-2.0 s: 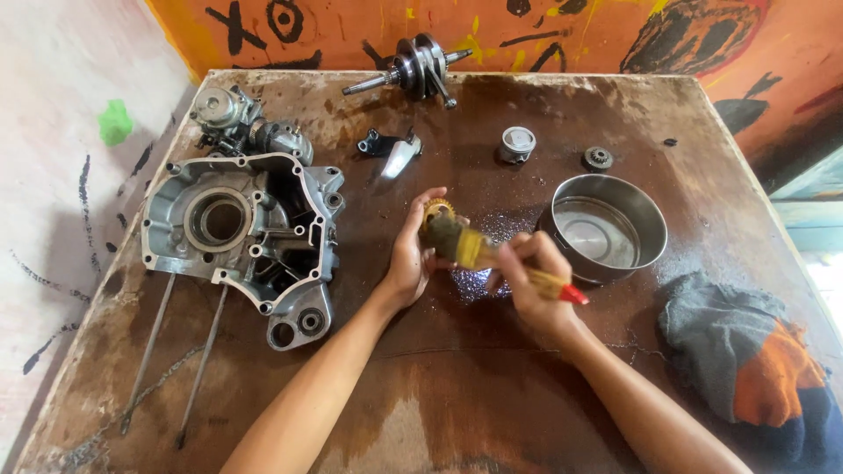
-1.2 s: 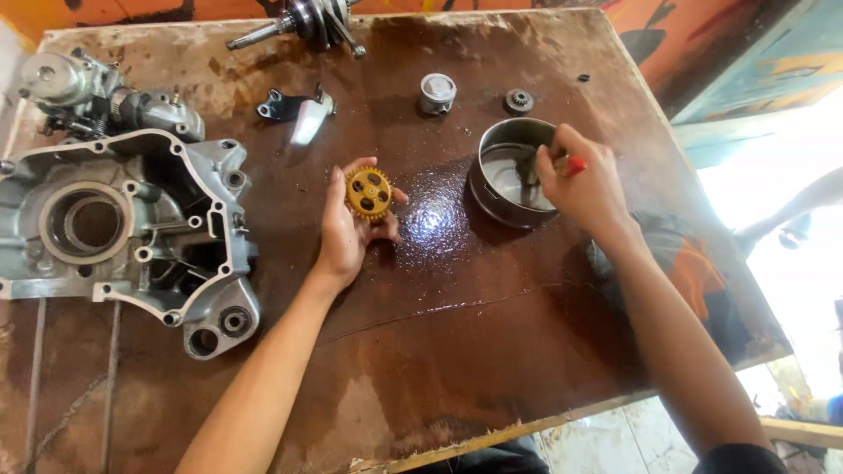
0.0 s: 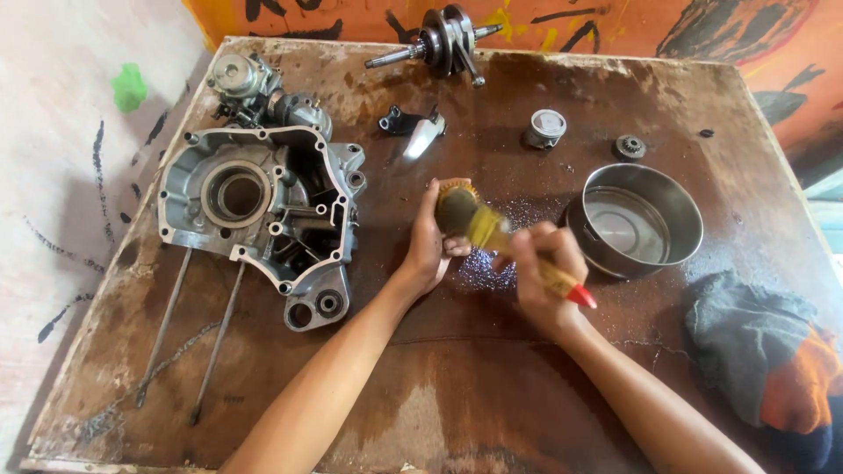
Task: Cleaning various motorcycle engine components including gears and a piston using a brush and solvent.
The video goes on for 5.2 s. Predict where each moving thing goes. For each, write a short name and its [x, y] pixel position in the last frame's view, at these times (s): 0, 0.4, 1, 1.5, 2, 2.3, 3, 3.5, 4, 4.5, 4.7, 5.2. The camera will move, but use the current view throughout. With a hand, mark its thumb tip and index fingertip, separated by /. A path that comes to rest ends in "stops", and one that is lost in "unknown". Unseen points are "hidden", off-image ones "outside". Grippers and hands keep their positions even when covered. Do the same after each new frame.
yellow paintbrush with red tip: [514, 246] [505, 256] [540, 232] [537, 238] [529, 234] [526, 247] [522, 261] [536, 253] [534, 247] [530, 257] [522, 271] [537, 259]
left hand: [432, 183]/[465, 184] [433, 176]/[471, 182] [434, 178]/[472, 171] [415, 178]/[460, 178] [436, 183]/[466, 166] [419, 178]/[470, 181] [438, 179]/[469, 159] [448, 184]/[468, 158] [445, 184]/[461, 155] [428, 182]/[471, 187] [433, 189]/[473, 190] [437, 182]/[479, 168]
right hand: [513, 242]/[526, 252] [507, 248]/[520, 255] [547, 230]/[555, 240] [552, 230]/[560, 240] [548, 224]/[558, 233] [531, 236]/[545, 246] [530, 235]/[544, 249] [539, 235]/[549, 246] [533, 233]/[547, 244] [534, 245]/[546, 260] [528, 253]/[540, 261] [543, 242]/[554, 258]

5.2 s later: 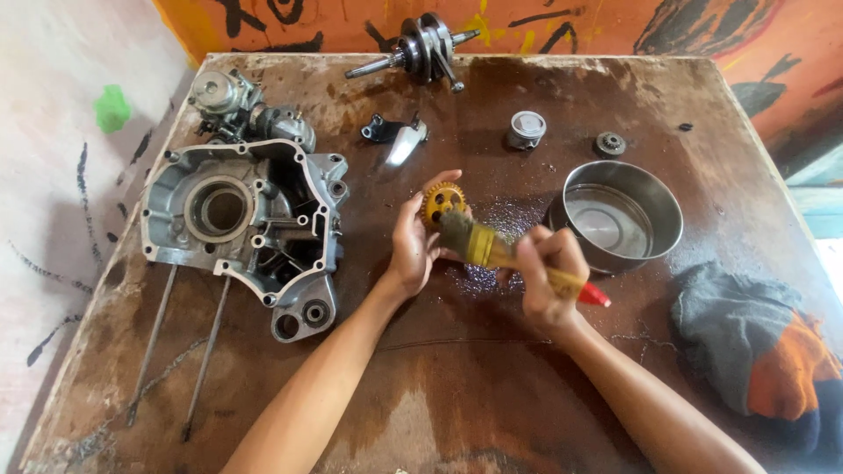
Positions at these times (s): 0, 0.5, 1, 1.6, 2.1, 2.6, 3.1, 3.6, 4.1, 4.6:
yellow toothed gear with metal hub: [444, 204] [443, 206] [431, 217] [437, 217] [434, 218] [432, 216] [436, 218] [438, 219] [436, 216] [430, 217]
yellow paintbrush with red tip: [516, 259] [519, 260] [498, 263] [511, 248] [500, 254] [510, 243] [513, 243] [514, 239] [506, 248] [500, 251]
left hand: [415, 189]/[458, 173] [415, 186]/[460, 185] [401, 189]/[453, 205] [406, 188]/[459, 216] [398, 181]/[454, 223] [396, 187]/[452, 221] [399, 189]/[455, 224] [403, 193]/[458, 223] [397, 189]/[452, 221] [394, 186]/[449, 203]
right hand: [521, 243]/[533, 258] [524, 245]/[533, 257] [497, 261]/[513, 268] [525, 228]/[537, 236] [507, 244]/[519, 253] [518, 235]/[529, 248] [522, 234]/[527, 250] [515, 236]/[527, 245] [509, 246]/[518, 256] [505, 241]/[516, 251]

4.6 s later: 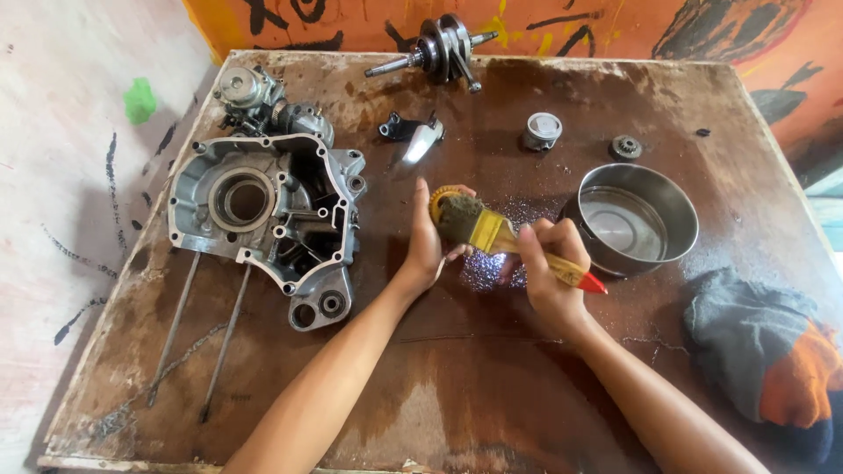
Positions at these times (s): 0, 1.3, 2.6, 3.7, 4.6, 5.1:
yellow paintbrush with red tip: [519, 245] [501, 240] [511, 253] [520, 232] [503, 256] [502, 250]
right hand: [524, 235]/[535, 246] [506, 228]/[517, 243] [515, 240]/[522, 256] [524, 220]/[534, 235] [501, 247]/[520, 261] [502, 243]/[518, 255]

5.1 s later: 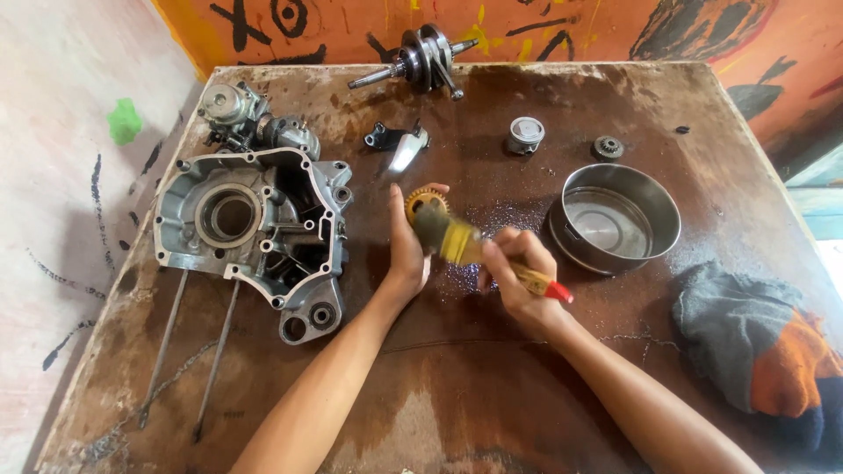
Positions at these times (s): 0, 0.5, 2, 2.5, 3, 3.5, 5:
left hand: [392, 190]/[444, 194] [422, 192]/[439, 183] [410, 188]/[420, 189] [407, 190]/[418, 193] [410, 191]/[423, 191] [408, 190]/[433, 168] [394, 188]/[431, 177]

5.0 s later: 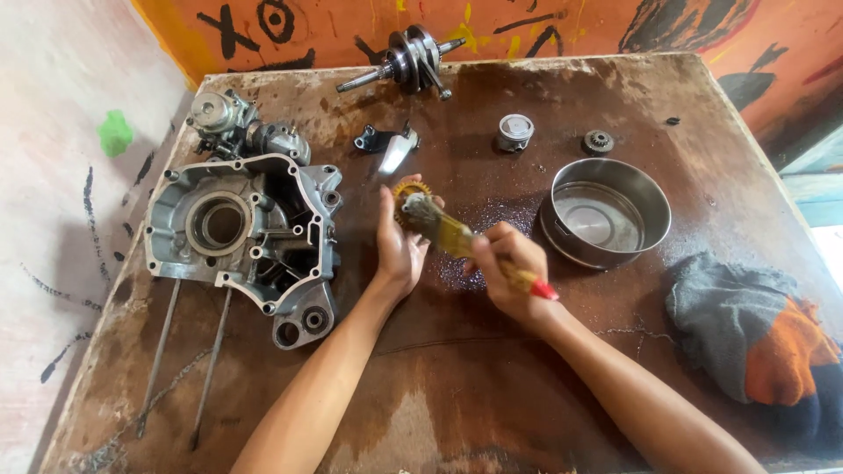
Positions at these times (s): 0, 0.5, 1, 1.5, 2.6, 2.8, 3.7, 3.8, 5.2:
yellow toothed gear with metal hub: [414, 203] [413, 201] [412, 202] [413, 205] [416, 208] [422, 212] [426, 216] [424, 215] [419, 203]
yellow paintbrush with red tip: [477, 249] [477, 259] [472, 257] [476, 254] [486, 246] [494, 239] [615, 185] [640, 192] [487, 244]
left hand: [381, 191]/[418, 179] [378, 191]/[418, 180] [376, 191]/[418, 179] [378, 190]/[423, 181] [386, 192]/[422, 187] [390, 194]/[428, 188] [395, 193]/[434, 194] [396, 192]/[432, 191] [383, 188]/[430, 184]
right hand: [478, 244]/[490, 254] [476, 251]/[487, 263] [472, 252]/[485, 264] [475, 252]/[486, 263] [483, 244]/[494, 254] [489, 232]/[499, 243] [606, 168]/[622, 193] [638, 161]/[657, 180] [487, 233]/[498, 252]

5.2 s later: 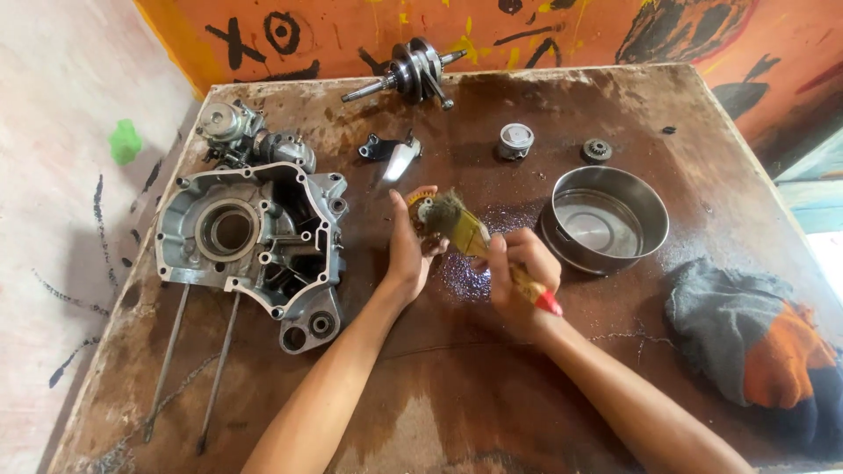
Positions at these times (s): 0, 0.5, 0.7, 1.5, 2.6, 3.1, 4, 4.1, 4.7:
yellow paintbrush with red tip: [491, 252] [486, 253] [490, 248] [492, 246] [470, 274] [475, 267] [493, 251] [477, 273] [497, 243]
left hand: [389, 195]/[435, 192] [389, 196]/[434, 193] [387, 196]/[432, 194] [388, 199]/[433, 196] [404, 198]/[446, 195] [405, 201]/[446, 198] [405, 202]/[443, 199] [399, 201]/[444, 197] [396, 202]/[444, 196]
right hand: [492, 241]/[502, 260] [485, 245]/[495, 261] [482, 248]/[493, 268] [489, 236]/[497, 254] [466, 268]/[479, 281] [469, 264]/[484, 279] [491, 246]/[501, 264] [475, 267]/[488, 281] [497, 236]/[502, 251]

